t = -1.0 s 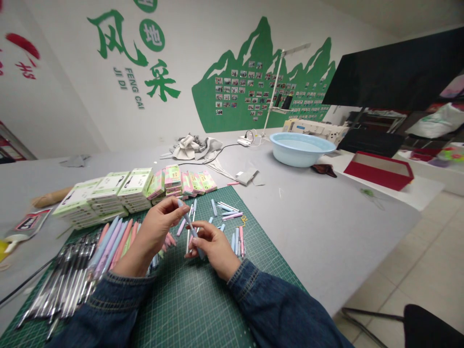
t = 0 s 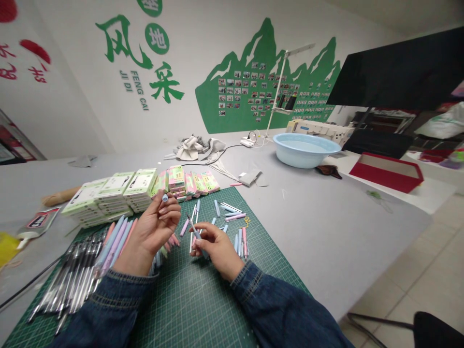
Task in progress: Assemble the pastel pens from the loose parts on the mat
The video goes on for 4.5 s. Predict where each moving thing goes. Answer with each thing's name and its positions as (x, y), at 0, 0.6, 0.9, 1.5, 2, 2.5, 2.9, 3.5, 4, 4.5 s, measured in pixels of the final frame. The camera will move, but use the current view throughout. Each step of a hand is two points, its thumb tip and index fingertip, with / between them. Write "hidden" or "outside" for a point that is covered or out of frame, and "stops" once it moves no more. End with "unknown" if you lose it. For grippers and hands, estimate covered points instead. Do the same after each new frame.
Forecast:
light blue pen barrel: (200, 241) (207, 237) (229, 218) (224, 222) (217, 227) stops
light blue pen tip section: (165, 198) (171, 202) hidden hidden hidden hidden hidden (188, 205) (200, 194) (206, 207)
left hand: (165, 193)/(167, 196) (175, 197)/(173, 204) (192, 231)/(182, 238) (192, 221)/(191, 223) (202, 194)/(202, 187) (209, 195)/(210, 191) (199, 211)/(199, 206) (192, 214)/(189, 215) (203, 196)/(201, 194) (209, 210)/(210, 208)
right hand: (195, 243)/(192, 229) (202, 234)/(200, 222) (225, 213)/(226, 202) (222, 215)/(221, 205) (213, 223)/(211, 212) (213, 225)/(211, 212) (213, 224)/(211, 213) (212, 226)/(208, 215) (211, 227)/(207, 215) (211, 224)/(215, 219)

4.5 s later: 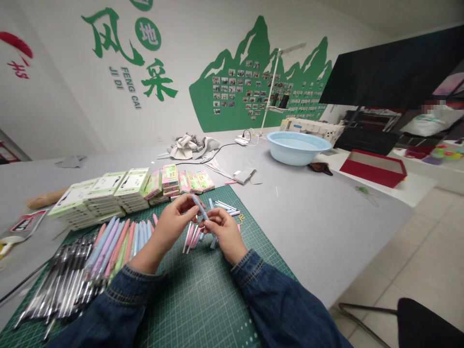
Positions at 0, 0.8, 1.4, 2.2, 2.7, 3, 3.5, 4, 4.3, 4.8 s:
light blue pen barrel: (211, 226) (209, 232) (208, 233) (208, 232) (208, 231) (208, 232) (205, 237) (198, 219) (195, 221) (144, 236)
light blue pen tip section: (199, 205) (195, 205) (195, 208) (195, 209) (193, 208) (193, 208) (194, 210) (182, 208) (181, 209) (147, 205)
left hand: (201, 208)/(203, 206) (198, 208)/(198, 201) (197, 211)/(196, 203) (196, 211)/(196, 203) (195, 209)/(195, 203) (195, 210)/(195, 203) (195, 211)/(195, 204) (182, 207)/(184, 204) (183, 208)/(185, 205) (155, 206)/(151, 203)
right hand: (205, 222)/(208, 217) (203, 220)/(201, 226) (202, 222)/(202, 224) (203, 220)/(202, 224) (205, 217)/(198, 225) (204, 219)/(199, 224) (201, 224)/(197, 231) (203, 224)/(193, 217) (200, 231)/(192, 221) (220, 210)/(221, 202)

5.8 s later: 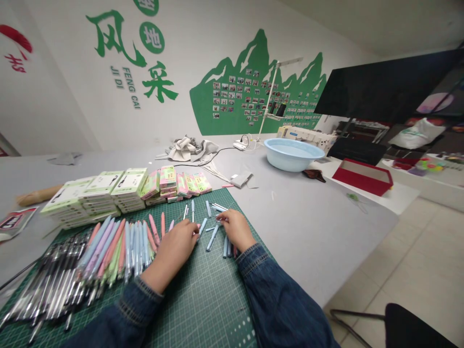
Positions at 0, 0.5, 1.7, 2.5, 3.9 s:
short light blue pen section: hidden (221, 214) (224, 216) (232, 215) (240, 212)
left hand: (197, 232)/(196, 234) (205, 222)/(204, 228) (181, 223)/(180, 225) (196, 220)/(194, 224) (206, 227)/(201, 232)
right hand: (223, 221)/(217, 219) (223, 214)/(221, 213) (223, 209)/(224, 206) (233, 209)/(236, 206) (245, 206)/(248, 204)

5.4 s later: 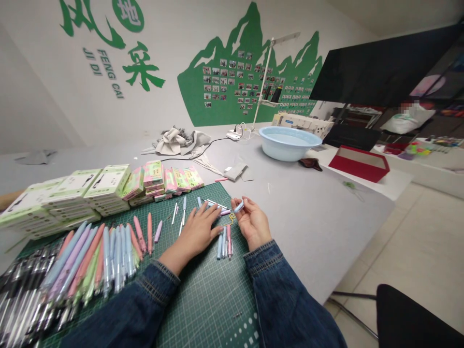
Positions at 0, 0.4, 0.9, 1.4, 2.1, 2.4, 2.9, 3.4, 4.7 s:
light blue pen barrel: hidden (218, 216) (192, 248) (192, 248) (192, 248) (192, 248) (192, 248) (192, 248) (184, 228)
short light blue pen section: (239, 207) (240, 206) (246, 205) (240, 197) (233, 188) (230, 194) (223, 205) (237, 205) hidden
lilac pen section: (225, 213) (225, 230) (210, 220) stops
left hand: (221, 227)/(222, 210) (212, 247)/(222, 228) (236, 288)/(250, 259) (222, 257)/(231, 237) (203, 240)/(214, 227) (203, 240)/(214, 229) (171, 228)/(174, 224) (167, 235)/(172, 231) (187, 231)/(186, 233)

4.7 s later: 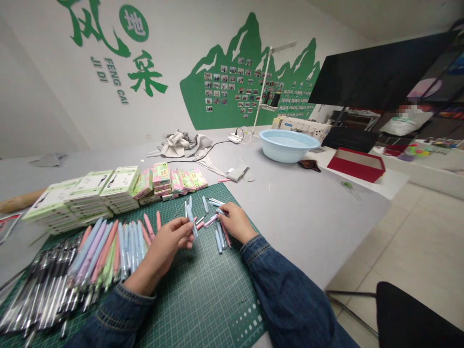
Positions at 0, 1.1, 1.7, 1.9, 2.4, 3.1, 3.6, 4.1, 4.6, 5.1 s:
light blue pen barrel: (192, 223) (184, 219) (189, 218) (197, 214) (214, 210) (213, 211) (205, 216) (203, 217) (219, 207) (233, 199)
white pen refill: (179, 227) (179, 227) (179, 227) (179, 227) (179, 227) (180, 231) (193, 202) (198, 202) (216, 190) (233, 182)
left hand: (196, 225)/(195, 227) (187, 217)/(188, 215) (193, 220)/(193, 219) (199, 215)/(197, 221) (179, 216)/(178, 217) (186, 217)/(185, 219) (185, 193)/(182, 192) (197, 200)/(195, 199) (189, 213)/(189, 215) (214, 203)/(217, 203)
right hand: (219, 216)/(218, 215) (198, 230)/(197, 223) (196, 231)/(193, 215) (197, 231)/(195, 208) (211, 216)/(213, 203) (209, 217)/(211, 203) (202, 221)/(202, 211) (201, 222)/(200, 213) (217, 209)/(217, 200) (231, 200)/(231, 192)

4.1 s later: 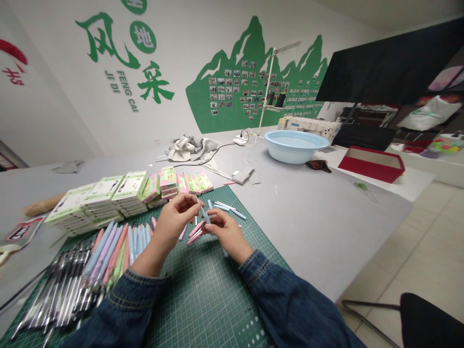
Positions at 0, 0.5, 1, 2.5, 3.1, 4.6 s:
light blue pen barrel: (207, 220) (224, 211) (238, 202) (218, 213) (218, 213) (210, 225)
white pen refill: (201, 207) (220, 195) (235, 187) (212, 198) hidden hidden
light blue pen tip section: (223, 208) (224, 207) (224, 207) (208, 188) (210, 195) (199, 208)
left hand: (201, 204)/(198, 203) (194, 216)/(195, 219) (219, 207)/(222, 206) (208, 176)/(207, 184) (213, 191)/(211, 198) (202, 206)/(204, 209)
right hand: (205, 226)/(204, 218) (221, 213)/(221, 204) (235, 204)/(236, 196) (216, 216)/(213, 206) (216, 214)/(218, 209) (206, 222)/(207, 222)

